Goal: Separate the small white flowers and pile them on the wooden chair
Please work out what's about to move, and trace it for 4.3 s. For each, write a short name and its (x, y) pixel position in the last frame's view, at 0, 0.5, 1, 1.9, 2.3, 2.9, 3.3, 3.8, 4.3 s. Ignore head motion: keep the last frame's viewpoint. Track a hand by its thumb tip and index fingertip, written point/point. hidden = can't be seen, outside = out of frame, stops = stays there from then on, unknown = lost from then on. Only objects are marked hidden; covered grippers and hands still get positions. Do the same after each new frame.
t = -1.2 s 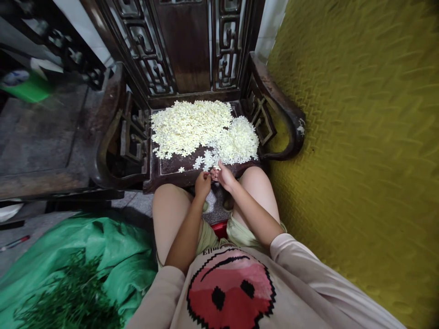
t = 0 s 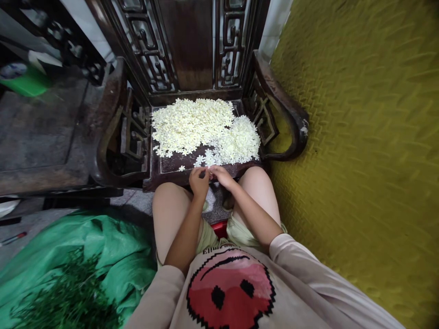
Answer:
left hand: (208, 170)/(208, 168) (190, 167)/(192, 166) (212, 169)/(211, 166) (210, 168)/(211, 169) (208, 168)/(209, 169) (194, 168)/(197, 170) (204, 168)/(204, 168) (206, 167)/(204, 168) (208, 166)/(208, 170)
right hand: (208, 167)/(208, 173) (218, 165)/(214, 166) (215, 167)/(213, 168) (212, 167)/(210, 167) (212, 168)/(209, 168) (215, 169)/(214, 170) (218, 169)/(218, 168) (208, 170)/(210, 172) (211, 165)/(213, 171)

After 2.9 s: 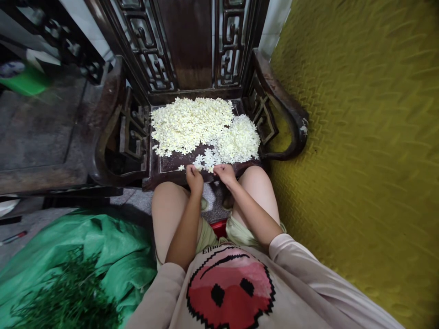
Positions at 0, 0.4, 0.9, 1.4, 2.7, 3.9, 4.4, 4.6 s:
left hand: (193, 167)/(196, 169) (203, 167)/(203, 167) (206, 166)/(203, 167) (208, 165)/(208, 169) (210, 164)/(211, 170) (212, 168)/(210, 168) (204, 166)/(204, 168) (204, 167)/(204, 168)

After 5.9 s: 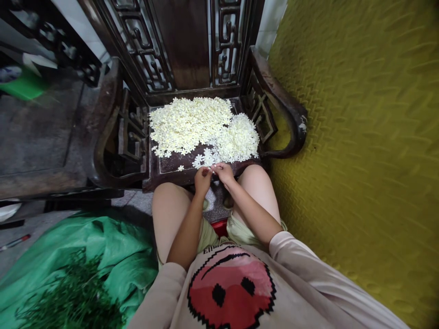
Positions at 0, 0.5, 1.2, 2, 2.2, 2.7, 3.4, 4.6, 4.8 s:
single small white flower: (180, 168) (180, 168) (180, 168) (180, 168) (180, 168) (180, 168) (180, 168) (183, 169) (199, 168)
left hand: (211, 170)/(210, 171) (211, 168)/(211, 169) (213, 170)/(211, 168) (210, 169)/(208, 164) (209, 168)/(207, 165) (193, 167)/(190, 163) (206, 166)/(207, 170) (184, 169)/(185, 165) (198, 167)/(200, 165)

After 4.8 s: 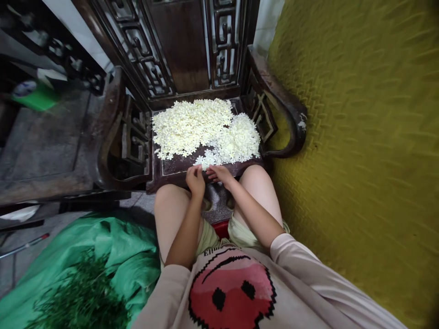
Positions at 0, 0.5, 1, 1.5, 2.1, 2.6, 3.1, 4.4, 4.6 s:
left hand: (198, 168)/(200, 167) (210, 173)/(211, 172) (207, 170)/(207, 169) (211, 172)/(209, 166) (207, 170)/(208, 168) (206, 170)/(207, 168) (205, 169)/(207, 169) (203, 168)/(204, 173) (203, 168)/(204, 173)

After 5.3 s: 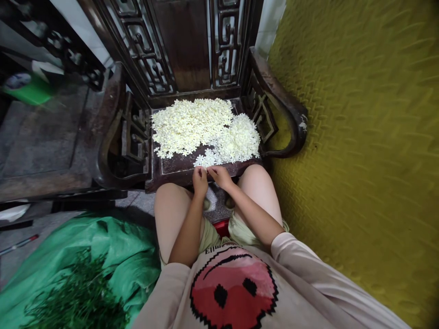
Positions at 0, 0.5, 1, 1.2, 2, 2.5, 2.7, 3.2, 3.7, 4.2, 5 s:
small clump of white flowers: (207, 169) (224, 166) (216, 176) (210, 173) (209, 171) (210, 170) (211, 170) (209, 167) (206, 168) (203, 168) (217, 198)
left hand: (204, 167)/(204, 172) (183, 165)/(186, 166) (200, 167)/(201, 169) (203, 167)/(202, 168) (208, 167)/(208, 171) (209, 167)/(210, 171) (209, 166)/(210, 171) (208, 167)/(208, 166) (203, 166)/(206, 165) (203, 170)/(208, 168) (216, 199)/(220, 196)
right hand: (207, 169)/(207, 176) (224, 161)/(224, 167) (212, 169)/(212, 170) (207, 169)/(209, 171) (208, 167)/(210, 172) (209, 168)/(212, 169) (209, 167)/(211, 170) (207, 168)/(210, 172) (208, 167)/(206, 170) (206, 171)/(206, 174) (218, 200)/(215, 200)

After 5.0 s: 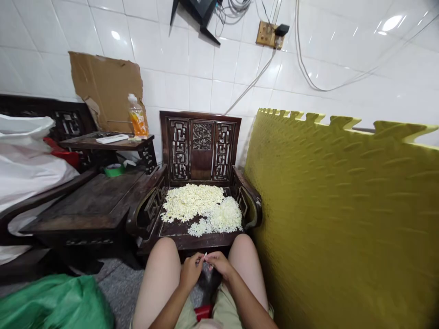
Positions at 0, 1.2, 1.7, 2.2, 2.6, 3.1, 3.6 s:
right hand: (205, 256)/(203, 261) (206, 252)/(205, 257) (207, 251)/(208, 256) (207, 252)/(205, 254) (207, 252)/(205, 253) (207, 254)/(205, 257) (207, 251)/(208, 258)

